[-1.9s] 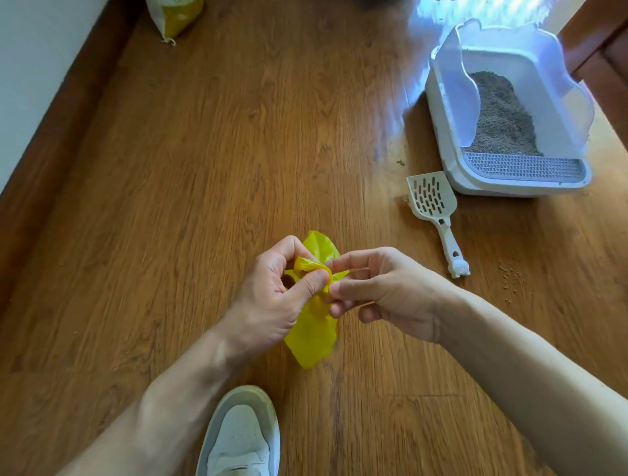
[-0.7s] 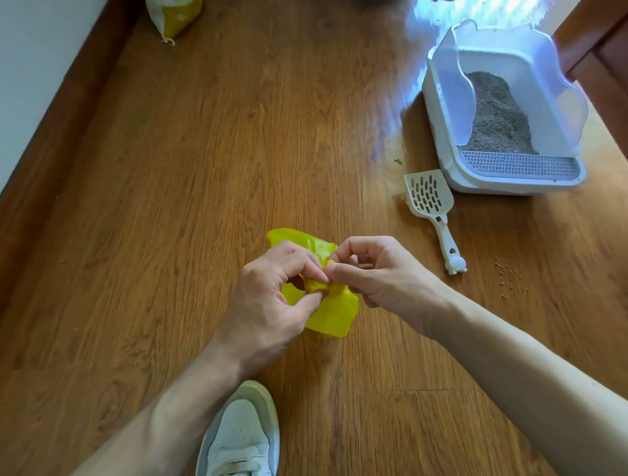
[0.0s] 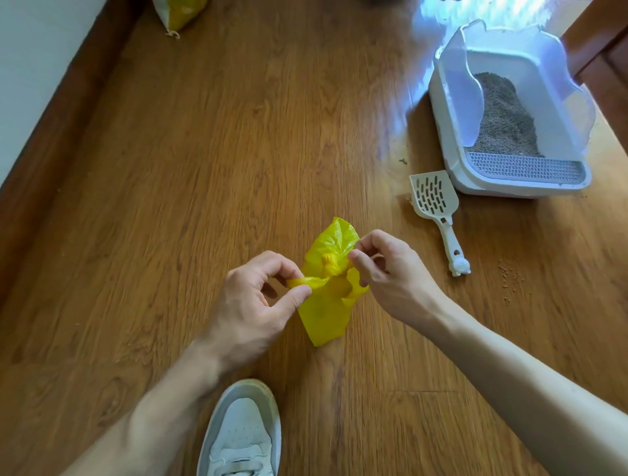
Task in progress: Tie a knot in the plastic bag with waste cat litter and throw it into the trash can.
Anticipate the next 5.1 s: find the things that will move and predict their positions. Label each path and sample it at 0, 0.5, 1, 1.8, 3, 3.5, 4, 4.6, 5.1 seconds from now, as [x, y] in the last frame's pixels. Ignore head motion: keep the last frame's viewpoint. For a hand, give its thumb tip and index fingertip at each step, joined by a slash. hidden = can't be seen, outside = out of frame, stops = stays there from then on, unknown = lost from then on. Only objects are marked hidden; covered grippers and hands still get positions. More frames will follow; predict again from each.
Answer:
yellow plastic bag: [329, 287] [323, 280] [333, 280] [335, 280] [329, 274] [333, 260] [387, 212] hidden hidden
left hand: [311, 286]/[303, 287] [322, 243]/[313, 248] [325, 236]/[320, 243] [337, 258]/[326, 232] [329, 251]/[321, 233] [323, 230]/[311, 207] [350, 174]/[356, 150] unknown
right hand: [350, 250]/[354, 261] [338, 251]/[347, 259] [347, 253]/[352, 247] [352, 250]/[341, 223] [352, 228]/[359, 238] [361, 226]/[370, 235] [424, 175]/[432, 184] unknown

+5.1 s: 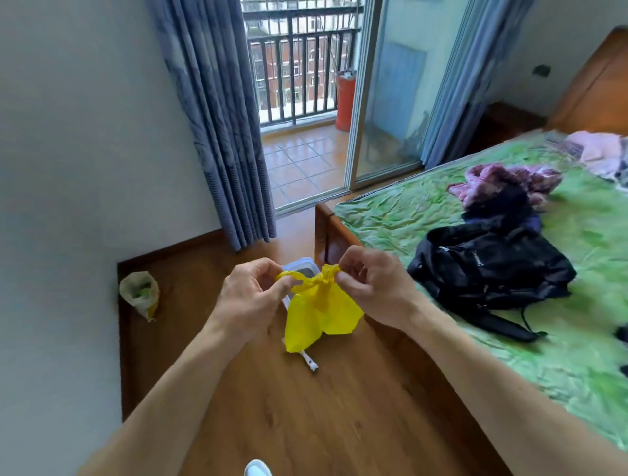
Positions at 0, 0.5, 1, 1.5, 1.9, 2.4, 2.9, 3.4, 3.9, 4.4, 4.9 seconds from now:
yellow plastic bag: [320, 307] [340, 319] [361, 292] hidden hidden hidden hidden hidden hidden hidden hidden
left hand: [299, 274]/[291, 284] [321, 262]/[313, 270] [369, 257]/[353, 260] outside unknown
right hand: [337, 273]/[341, 278] [373, 268]/[380, 280] [417, 280]/[413, 292] unknown

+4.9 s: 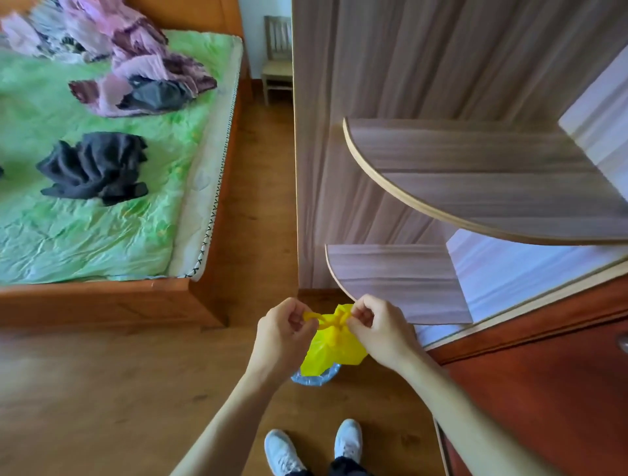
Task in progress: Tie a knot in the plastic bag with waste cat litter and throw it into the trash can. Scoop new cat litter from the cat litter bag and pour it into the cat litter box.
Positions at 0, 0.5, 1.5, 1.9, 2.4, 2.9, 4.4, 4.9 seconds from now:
yellow plastic bag: [333, 341] [321, 330] [310, 349] [315, 353] [310, 353] [310, 353] [310, 353] hidden
left hand: [315, 320]/[311, 321] [305, 338]/[304, 339] [305, 356]/[304, 355] [310, 359]/[310, 359] [311, 361]/[311, 366] [298, 348]/[293, 346] outside outside
right hand: [349, 317]/[354, 321] [332, 329]/[334, 330] [320, 348]/[321, 349] [326, 354]/[328, 354] [325, 351]/[326, 355] [310, 337]/[312, 336] outside outside

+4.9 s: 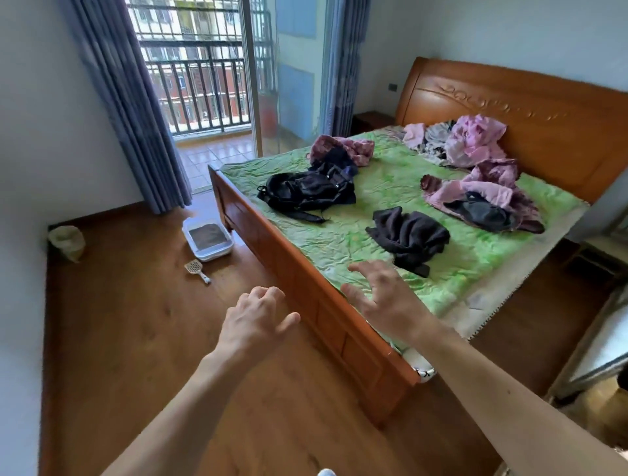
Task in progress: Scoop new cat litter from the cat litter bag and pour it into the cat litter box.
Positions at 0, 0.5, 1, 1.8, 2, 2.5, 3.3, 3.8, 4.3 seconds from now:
left hand: [298, 310]/[284, 293] [236, 239]/[224, 234] [161, 209]/[154, 206] [106, 162]/[100, 163] [98, 160]/[91, 162] [65, 145]/[61, 148] [22, 133]/[17, 137] [3, 135]/[0, 140] outside
right hand: [342, 283]/[348, 264] [290, 217]/[295, 209] [200, 183]/[209, 180] [150, 141]/[156, 142] [137, 135]/[142, 137] [94, 123]/[99, 125] [44, 112]/[48, 115] [23, 115]/[29, 119] [19, 137]/[24, 140]

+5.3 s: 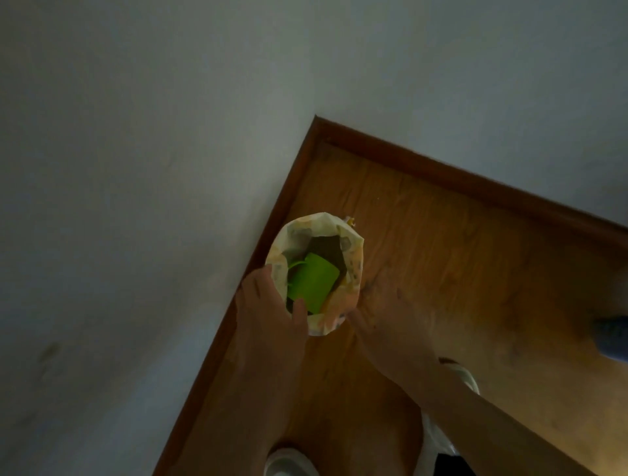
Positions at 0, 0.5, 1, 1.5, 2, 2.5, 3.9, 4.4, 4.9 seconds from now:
white and yellow cat litter bag: [316, 273] [320, 279] [374, 262] hidden hidden hidden hidden hidden hidden
green plastic cup: [313, 282] [313, 282] [373, 280] hidden hidden hidden hidden hidden hidden
left hand: [300, 299]/[270, 268] [282, 276]/[276, 280] [303, 270]/[300, 289] unknown
right hand: [341, 302]/[365, 290] [354, 285]/[358, 288] [459, 261]/[460, 268] unknown

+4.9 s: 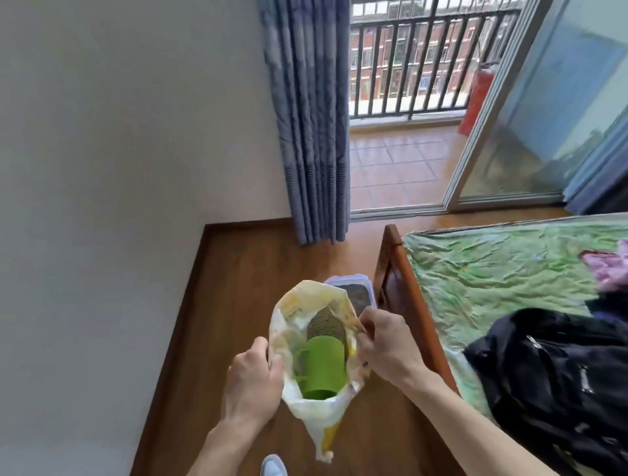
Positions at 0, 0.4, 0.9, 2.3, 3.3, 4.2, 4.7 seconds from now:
white and yellow cat litter bag: [318, 358] [264, 366] [274, 352] [292, 354] stops
green plastic cup: [322, 367] [265, 372] [277, 354] [292, 357] stops
left hand: [277, 348]/[269, 366] [232, 365]/[219, 379] [251, 352]/[243, 364] [279, 350]/[275, 357] [279, 348]/[274, 354] [274, 349]/[270, 354] [283, 358]/[280, 345]
right hand: [362, 335]/[365, 336] [302, 345]/[303, 346] [301, 340]/[302, 339] [308, 342]/[310, 346] [310, 347]/[310, 346] [289, 357]/[287, 353] [296, 361]/[299, 359]

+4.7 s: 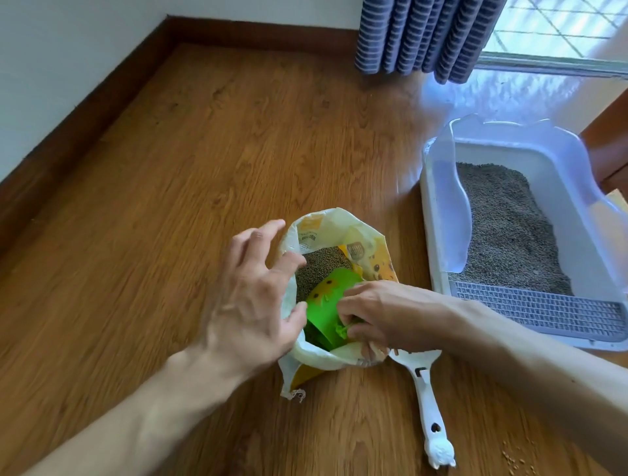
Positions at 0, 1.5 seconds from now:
green plastic cup: [332, 307] [322, 270]
left hand: [302, 309]/[297, 261] [274, 303]/[304, 250]
right hand: [343, 329]/[357, 325] [330, 302]/[344, 303]

